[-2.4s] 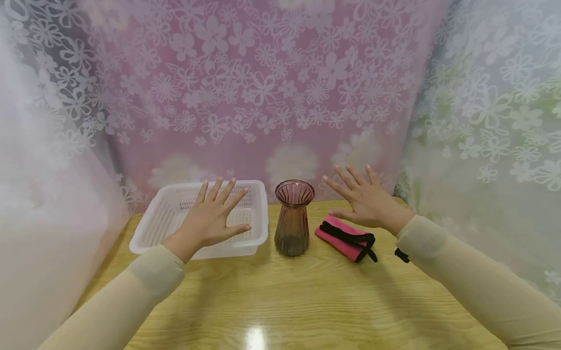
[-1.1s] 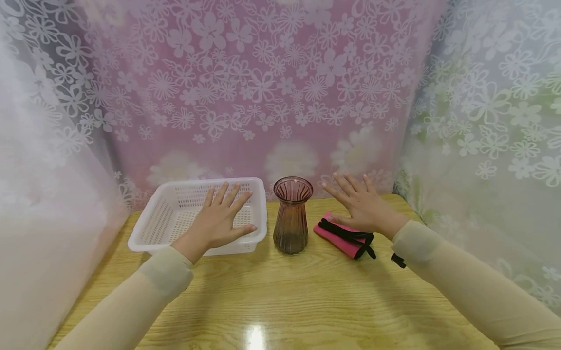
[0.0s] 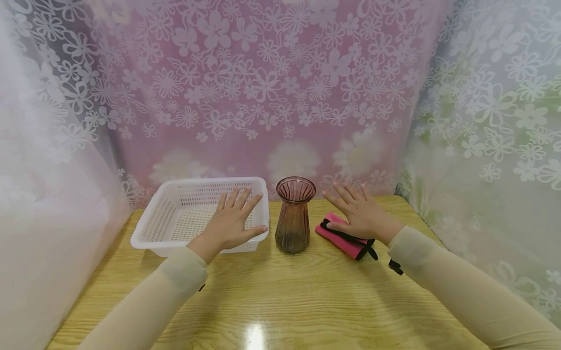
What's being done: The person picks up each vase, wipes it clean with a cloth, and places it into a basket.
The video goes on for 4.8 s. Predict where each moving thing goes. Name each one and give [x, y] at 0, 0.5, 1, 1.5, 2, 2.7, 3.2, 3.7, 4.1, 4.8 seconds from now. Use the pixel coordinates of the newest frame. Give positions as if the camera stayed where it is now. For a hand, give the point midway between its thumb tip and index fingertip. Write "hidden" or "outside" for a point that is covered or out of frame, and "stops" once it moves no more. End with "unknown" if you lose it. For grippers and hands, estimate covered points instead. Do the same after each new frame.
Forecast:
left hand: [270, 210] [273, 208] [276, 204] [282, 199] [284, 193] [288, 186] [290, 182] [295, 182] [298, 184] [298, 186]
right hand: [331, 208] [330, 211] [330, 214] [331, 215] [331, 217] [330, 221] [330, 224] [331, 227] stops

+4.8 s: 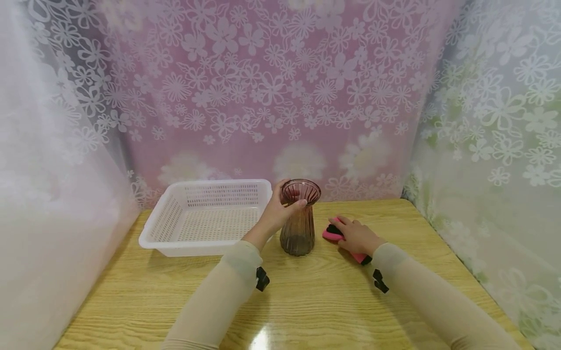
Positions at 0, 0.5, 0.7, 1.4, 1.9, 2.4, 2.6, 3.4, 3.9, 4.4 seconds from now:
pink cloth with black trim: [347, 241] [353, 233] [354, 226] [353, 211] [343, 201] [331, 201] [326, 202] [317, 208] [315, 212] [313, 218]
right hand: [339, 229] [343, 216] [344, 207] [347, 189] [348, 179] [344, 182] [343, 183] [340, 190] [335, 193] [329, 197]

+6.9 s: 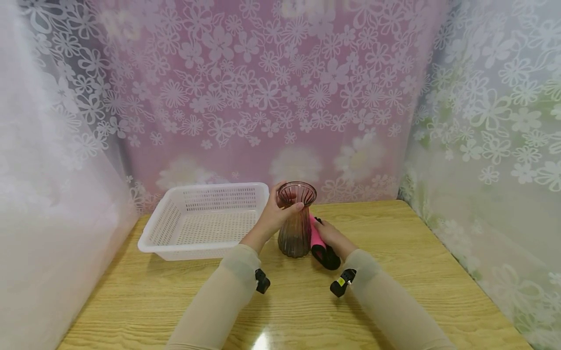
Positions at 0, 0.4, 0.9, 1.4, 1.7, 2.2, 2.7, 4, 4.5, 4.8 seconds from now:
pink cloth with black trim: [321, 242] [327, 239] [333, 230] [336, 217] [336, 210] [333, 201] [323, 200] [313, 207] [310, 211] [310, 214]
right hand: [321, 221] [328, 217] [335, 207] [342, 192] [343, 184] [346, 174] [343, 181] [334, 190] [328, 193] [326, 194]

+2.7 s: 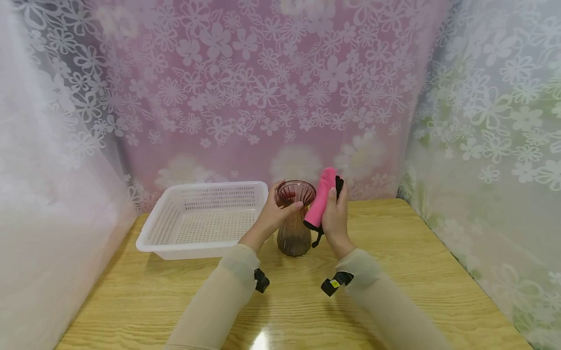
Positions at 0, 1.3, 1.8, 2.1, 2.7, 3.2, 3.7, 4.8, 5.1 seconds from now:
pink cloth with black trim: [323, 199] [313, 206] [310, 210] [309, 214] [309, 219] [310, 225] [311, 232] [316, 239] [319, 241]
right hand: [343, 180] [334, 189] [327, 192] [325, 194] [325, 196] [324, 202] [323, 208] [322, 219] [320, 224]

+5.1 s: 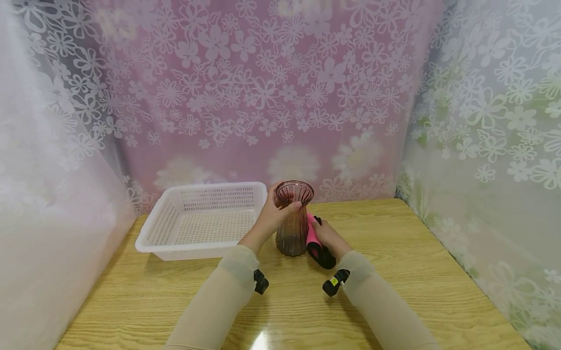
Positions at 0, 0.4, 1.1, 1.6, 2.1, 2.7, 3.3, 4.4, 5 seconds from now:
pink cloth with black trim: [317, 241] [324, 238] [331, 226] [333, 216] [330, 207] [325, 203] [322, 201] [313, 204] [313, 209]
right hand: [319, 224] [328, 219] [337, 203] [340, 190] [341, 181] [342, 180] [344, 181] [332, 188] [329, 191]

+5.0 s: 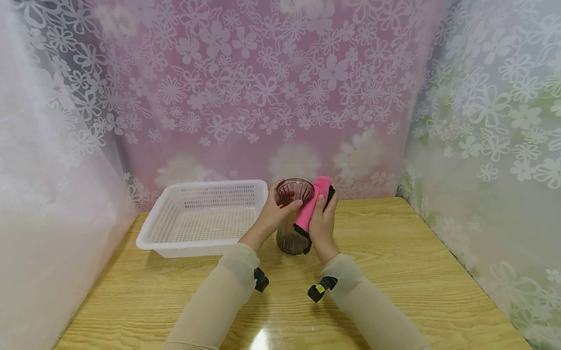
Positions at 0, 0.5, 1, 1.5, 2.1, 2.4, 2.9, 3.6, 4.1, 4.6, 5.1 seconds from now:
pink cloth with black trim: [314, 207] [310, 211] [309, 218] [309, 225] [310, 231] [311, 233] [315, 239] [320, 239] [325, 236] [326, 229] [327, 225]
right hand: [331, 190] [324, 192] [320, 195] [319, 202] [319, 211] [320, 212] [320, 221] [322, 223] [329, 218] [331, 210] [332, 204]

